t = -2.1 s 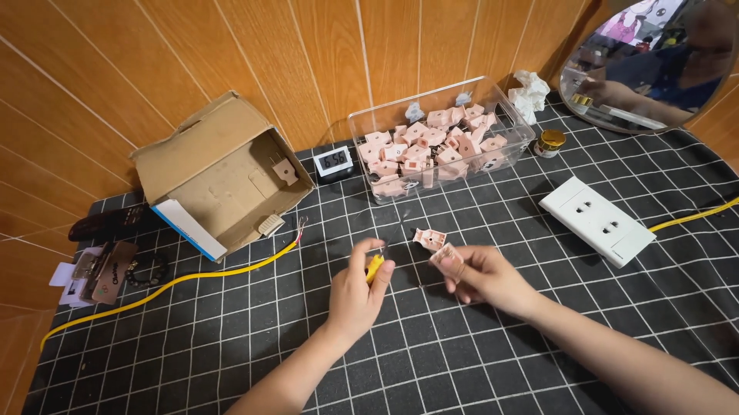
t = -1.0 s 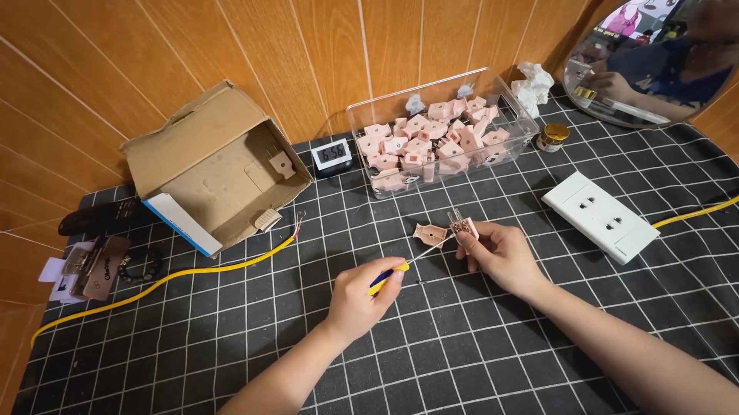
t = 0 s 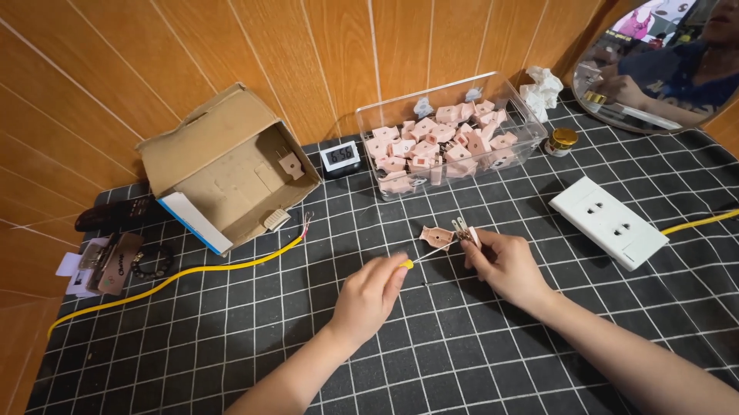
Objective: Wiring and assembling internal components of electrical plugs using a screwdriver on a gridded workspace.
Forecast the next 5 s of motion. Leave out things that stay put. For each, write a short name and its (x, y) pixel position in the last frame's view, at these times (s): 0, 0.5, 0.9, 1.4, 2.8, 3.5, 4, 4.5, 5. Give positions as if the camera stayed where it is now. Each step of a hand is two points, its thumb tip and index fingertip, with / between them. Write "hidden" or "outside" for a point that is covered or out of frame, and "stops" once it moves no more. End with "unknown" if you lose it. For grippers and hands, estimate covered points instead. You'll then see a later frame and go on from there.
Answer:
yellow and blue screwdriver: (405, 265) (401, 262) (405, 263) (411, 265) (372, 252) stops
pink plug body with metal prongs: (469, 235) (467, 234) (470, 232) (468, 234) (459, 244) (454, 254) (446, 267) (453, 260) (451, 260)
pink plug cover: (436, 237) (436, 237) (436, 237) (436, 237) (421, 252) (417, 254) (434, 287) (426, 275) (424, 277)
left hand: (406, 270)/(407, 251) (402, 269)/(404, 256) (408, 273)/(407, 253) (412, 273)/(414, 275) (417, 279)/(425, 268) (411, 267)/(407, 251) (436, 306)/(430, 257) (437, 297)/(423, 263) (431, 291)/(422, 258)
right hand: (466, 243)/(472, 261) (461, 242)/(467, 264) (464, 240)/(469, 262) (463, 241)/(469, 263) (460, 241)/(440, 249) (455, 248)/(437, 257) (447, 270)/(435, 285) (454, 265)/(432, 270) (451, 262)/(429, 264)

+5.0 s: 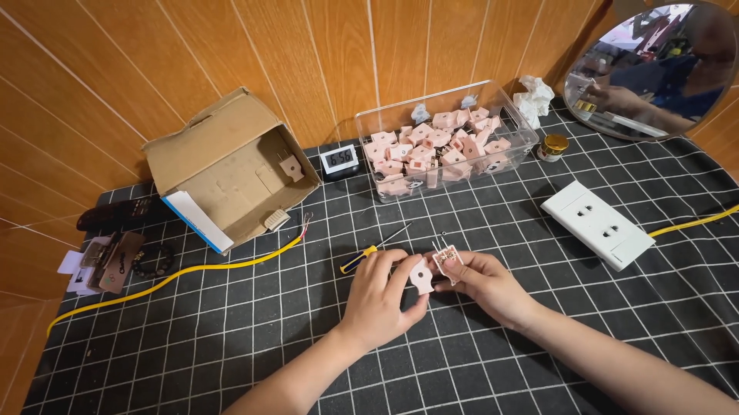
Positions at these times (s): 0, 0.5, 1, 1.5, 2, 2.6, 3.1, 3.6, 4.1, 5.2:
pink plug body with metal prongs: (447, 261) (442, 271) (436, 279) (453, 253) (452, 250) (444, 267) (433, 275) (408, 267) (407, 267) (429, 290)
pink plug cover: (420, 277) (429, 276) (433, 280) (453, 251) (452, 249) (443, 265) (428, 275) (408, 266) (407, 266) (428, 291)
left hand: (428, 289)/(419, 257) (432, 293)/(421, 257) (436, 298)/(431, 261) (432, 293)/(427, 257) (421, 287)/(425, 282) (426, 287)/(428, 281) (426, 287)/(427, 281) (421, 273)/(414, 262) (415, 271)/(407, 262) (430, 295)/(421, 281)
right hand: (447, 262)/(425, 264) (447, 263)/(428, 271) (446, 268)/(421, 276) (443, 270)/(432, 266) (445, 254)/(444, 247) (439, 275)/(430, 269) (427, 297)/(417, 272) (428, 300)/(424, 249) (444, 274)/(440, 270) (428, 287)/(425, 291)

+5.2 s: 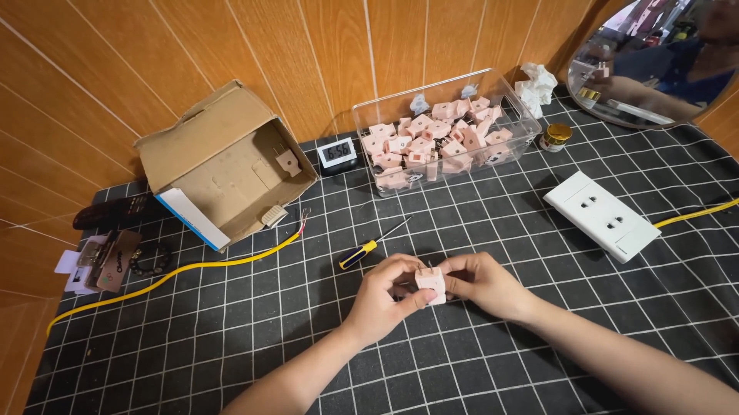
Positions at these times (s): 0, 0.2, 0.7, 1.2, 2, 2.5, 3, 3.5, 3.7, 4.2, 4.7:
yellow and blue screwdriver: (369, 247) (369, 247) (369, 247) (367, 244) (395, 271) (405, 271) (407, 261) (397, 251) (396, 250) (399, 260) (406, 263)
pink plug body with metal prongs: (431, 285) (431, 285) (424, 272) (441, 252) (446, 239) (446, 238) (449, 236) (458, 221) (457, 220) (456, 220) (460, 225)
pink plug cover: (430, 286) (429, 286) (423, 272) (439, 252) (445, 239) (444, 238) (444, 236) (453, 223) (454, 222) (455, 221) (459, 226)
left hand: (432, 290)/(422, 276) (430, 289)/(424, 274) (425, 279)/(410, 265) (360, 259)/(369, 242) (402, 275)/(396, 267) (406, 273)/(401, 273) (401, 276)/(408, 260) (402, 257)/(401, 243) (400, 257)/(398, 241) (405, 264)/(402, 251) (408, 269)/(406, 259)
right hand: (429, 282)/(427, 286) (434, 275)/(430, 282) (424, 293)/(419, 274) (436, 260)/(433, 252) (447, 252)/(442, 240) (445, 251)/(443, 242) (446, 250)/(448, 240) (451, 234)/(461, 224) (449, 232)/(456, 222) (452, 231)/(453, 220) (454, 228)/(454, 222)

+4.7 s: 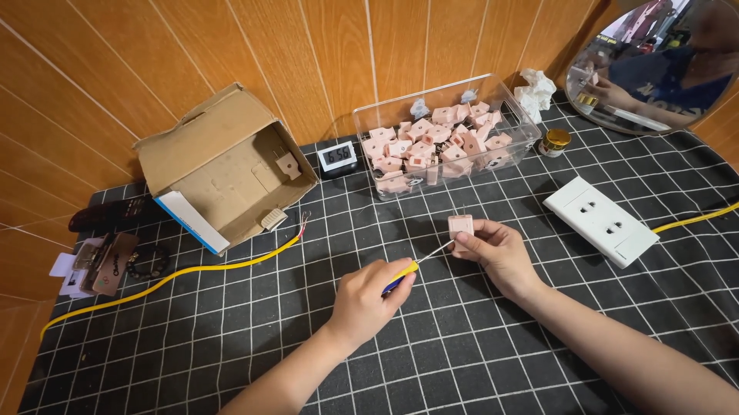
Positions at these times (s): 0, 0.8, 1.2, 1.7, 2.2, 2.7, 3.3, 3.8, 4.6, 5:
left hand: (411, 275)/(409, 264) (407, 271)/(405, 257) (410, 273)/(408, 260) (406, 270)/(410, 258) (404, 271)/(402, 255) (402, 263)/(403, 258) (402, 271)/(400, 252) (399, 270)/(395, 248) (400, 265)/(403, 249) (402, 271)/(409, 260)
right hand: (456, 233)/(455, 227) (452, 236)/(453, 225) (449, 241)/(454, 228) (452, 244)/(468, 234) (454, 244)/(470, 239) (451, 245)/(468, 235) (452, 244)/(468, 239) stops

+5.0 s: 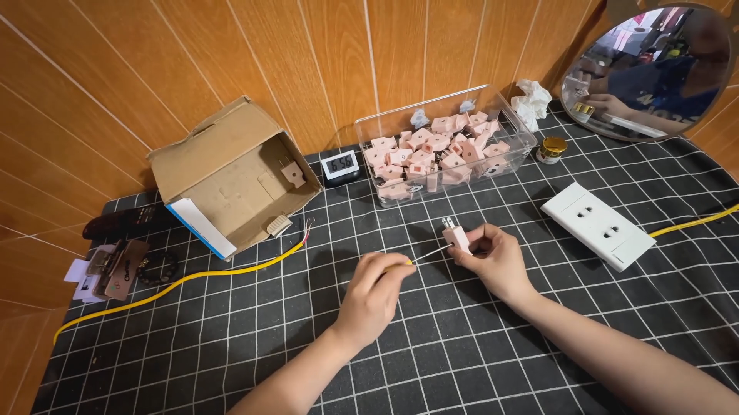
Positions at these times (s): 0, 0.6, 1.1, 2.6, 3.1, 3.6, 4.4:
yellow and blue screwdriver: (408, 264) (407, 266) (405, 266) (421, 289) (410, 272) (381, 269) (381, 269)
pink plug body with metal prongs: (457, 239) (458, 238) (458, 238) (470, 244) (462, 237) (436, 289) (279, 184)
pink plug cover: (453, 240) (454, 239) (454, 239) (467, 246) (459, 240) (434, 289) (279, 184)
left hand: (403, 274)/(410, 263) (402, 275)/(403, 255) (405, 280)/(409, 268) (424, 288)/(443, 298) (414, 283)/(412, 268) (423, 283)/(420, 267) (263, 192)/(267, 172)
right hand: (450, 252)/(463, 244) (451, 251)/(464, 246) (452, 250)/(462, 246) (465, 255)/(480, 248) (456, 255)/(466, 243) (426, 306)/(425, 275) (430, 290)/(425, 281)

